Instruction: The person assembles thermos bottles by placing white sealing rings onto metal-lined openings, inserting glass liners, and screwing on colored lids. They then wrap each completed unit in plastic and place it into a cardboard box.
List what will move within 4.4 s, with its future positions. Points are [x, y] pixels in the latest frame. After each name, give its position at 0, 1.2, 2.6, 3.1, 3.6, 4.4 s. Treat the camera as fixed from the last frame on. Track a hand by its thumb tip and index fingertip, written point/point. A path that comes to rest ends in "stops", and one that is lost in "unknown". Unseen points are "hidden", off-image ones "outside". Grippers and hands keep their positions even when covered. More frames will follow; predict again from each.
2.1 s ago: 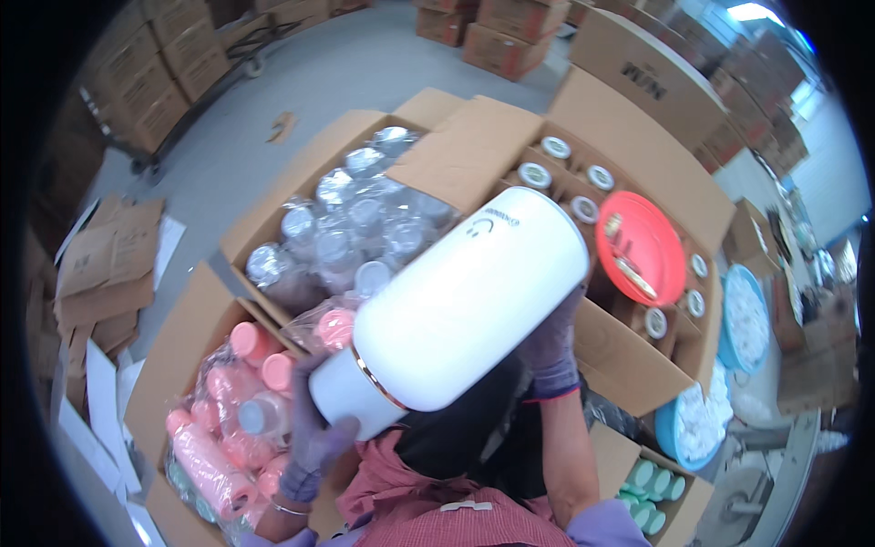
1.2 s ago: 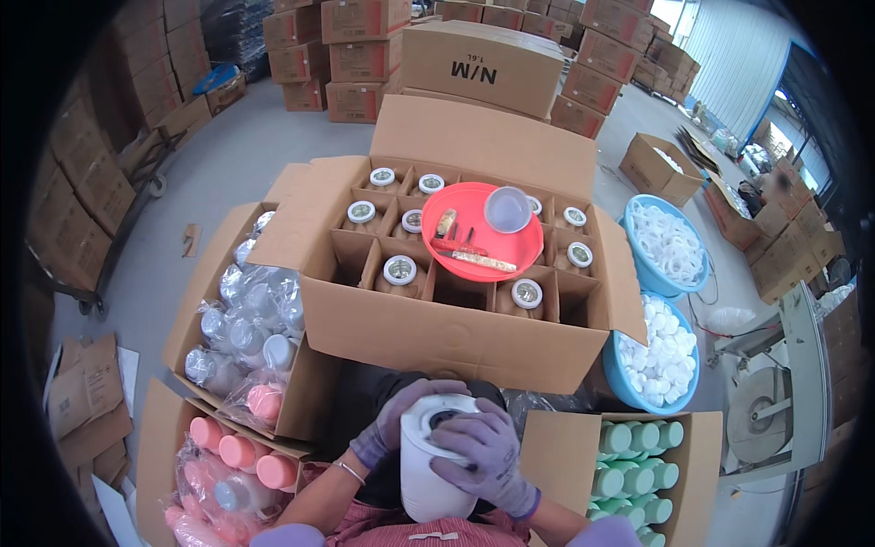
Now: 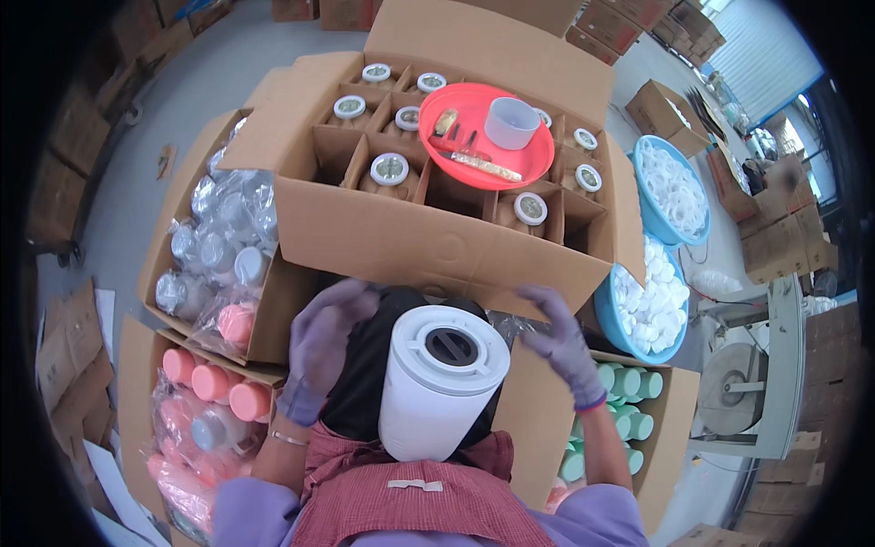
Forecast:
white thermos body: [435, 394] [435, 394] [435, 394] [435, 394] [420, 402] [439, 423]
gray thermos base cap with black center: [451, 347] [337, 242] [353, 333] [404, 243] [426, 340] [482, 401]
glass liner with white sealing ring: [388, 175] [388, 175] [414, 369] [413, 366] hidden hidden
left hand: [326, 309]/[362, 288] [307, 236]/[311, 226] [310, 323]/[350, 306] [384, 313]/[398, 269] [405, 375]/[427, 334] [449, 371]/[468, 350]
right hand: [509, 350]/[513, 294] [364, 251]/[375, 236] [424, 344]/[404, 321] [399, 290]/[417, 226] [453, 300]/[431, 293] [489, 467]/[476, 415]

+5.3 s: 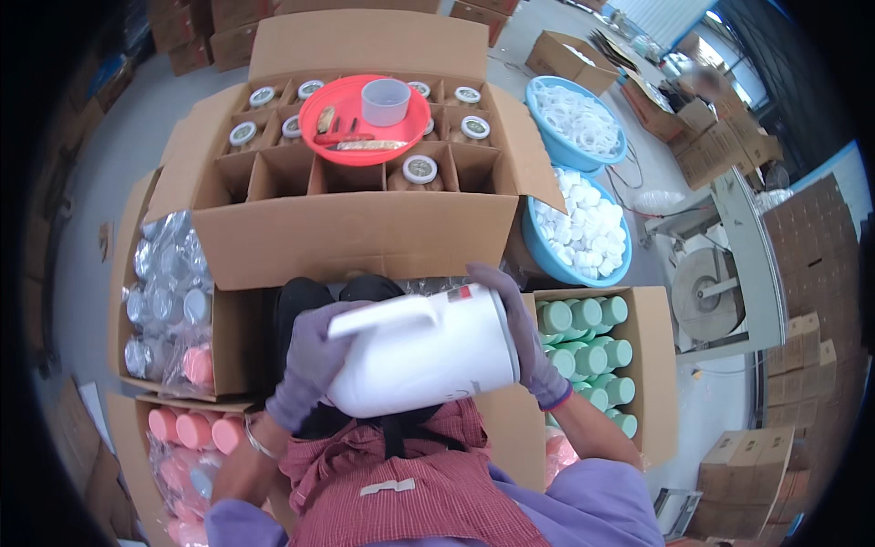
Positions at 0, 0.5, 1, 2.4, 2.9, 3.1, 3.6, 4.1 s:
white thermos body: [424, 353] [429, 324] [374, 389] [294, 305] [268, 284] [253, 260] [231, 266] [273, 277]
gray-blue cup lid: [386, 103] [386, 103] [386, 103] [386, 103] [386, 103] [386, 103] [344, 134] hidden
gray thermos base cap with black center: [506, 335] [505, 310] [396, 345] hidden hidden hidden hidden [202, 313]
white thermos stopper: hidden hidden hidden [404, 283] [361, 245] [345, 199] [322, 201] hidden
left hand: [363, 334]/[377, 309] [367, 325]/[379, 302] [329, 386]/[345, 344] [275, 359]/[281, 358] [265, 341]/[264, 341] [253, 321]/[252, 311] [237, 330]/[235, 317] [261, 333]/[266, 313]
right hand: [486, 309]/[472, 275] [489, 259]/[466, 258] [404, 360]/[396, 340] [378, 304]/[411, 274] [330, 270]/[333, 205] [321, 201]/[319, 161] [373, 150]/[363, 125] [357, 196]/[339, 208]

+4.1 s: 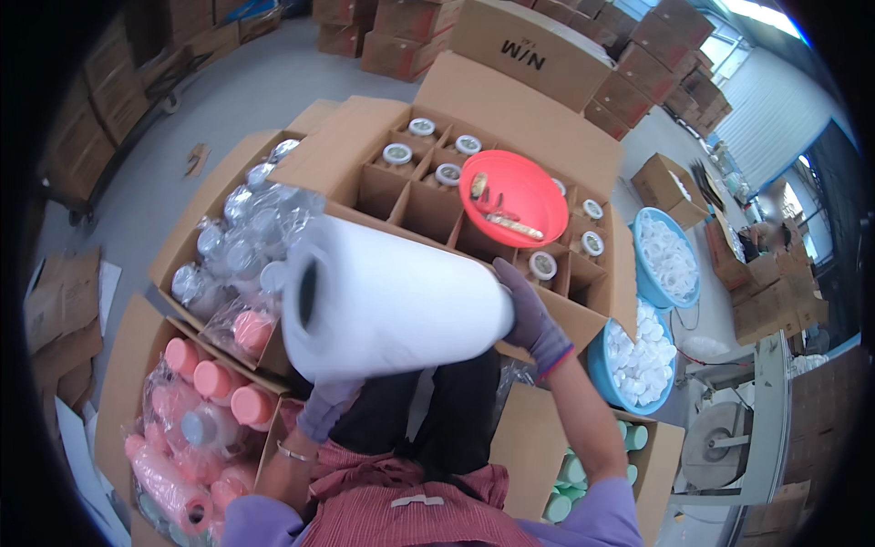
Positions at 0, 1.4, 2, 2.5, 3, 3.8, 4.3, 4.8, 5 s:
white thermos body: [399, 304] [424, 430] [424, 430] [424, 430] [424, 430] [352, 432] [214, 454] [247, 456] hidden
gray-blue cup lid: hidden [458, 356] [458, 356] [458, 356] [458, 356] [283, 370] [160, 457] [236, 446] hidden
clear plastic bag: [198, 290] [315, 139] [504, 206] [504, 238] [437, 290] [348, 409] [215, 453] [256, 452] hidden
left hand: [362, 344]/[375, 329] [235, 117]/[288, 88] [458, 247]/[458, 206] [452, 286]/[452, 240] [371, 370]/[382, 348] [312, 440]/[316, 424] [217, 486]/[216, 479] [229, 462]/[224, 463] [267, 412]/[246, 377]
right hand: [499, 272]/[475, 271] [366, 137]/[351, 149] [448, 296]/[491, 230] [485, 299]/[477, 282] [466, 421]/[469, 415] [450, 493]/[443, 488] [309, 440]/[299, 427] [323, 435]/[314, 423] [316, 431]/[306, 418]

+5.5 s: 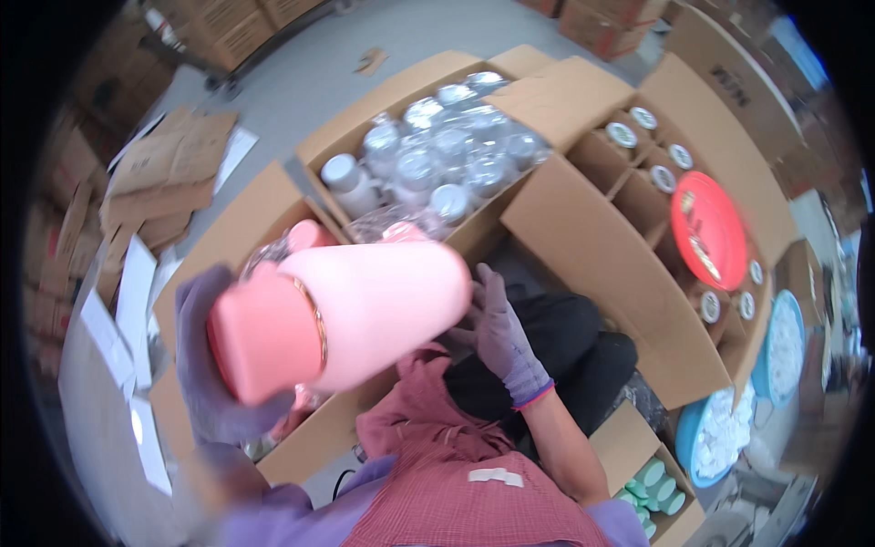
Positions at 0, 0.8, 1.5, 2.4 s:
pink thermos body: [383, 304] [576, 404] [588, 401] [577, 402]
pink cup lid: [267, 338] [696, 227] [709, 234] [709, 234]
pink thermos base cap with black center: hidden [590, 356] [612, 367] [611, 361]
left hand: [294, 380]/[235, 281] [672, 242]/[696, 221] [594, 356]/[605, 343] [587, 310]/[600, 293]
right hand: [497, 274]/[467, 272] [594, 394]/[599, 376] [634, 388]/[640, 364] [635, 393]/[656, 345]

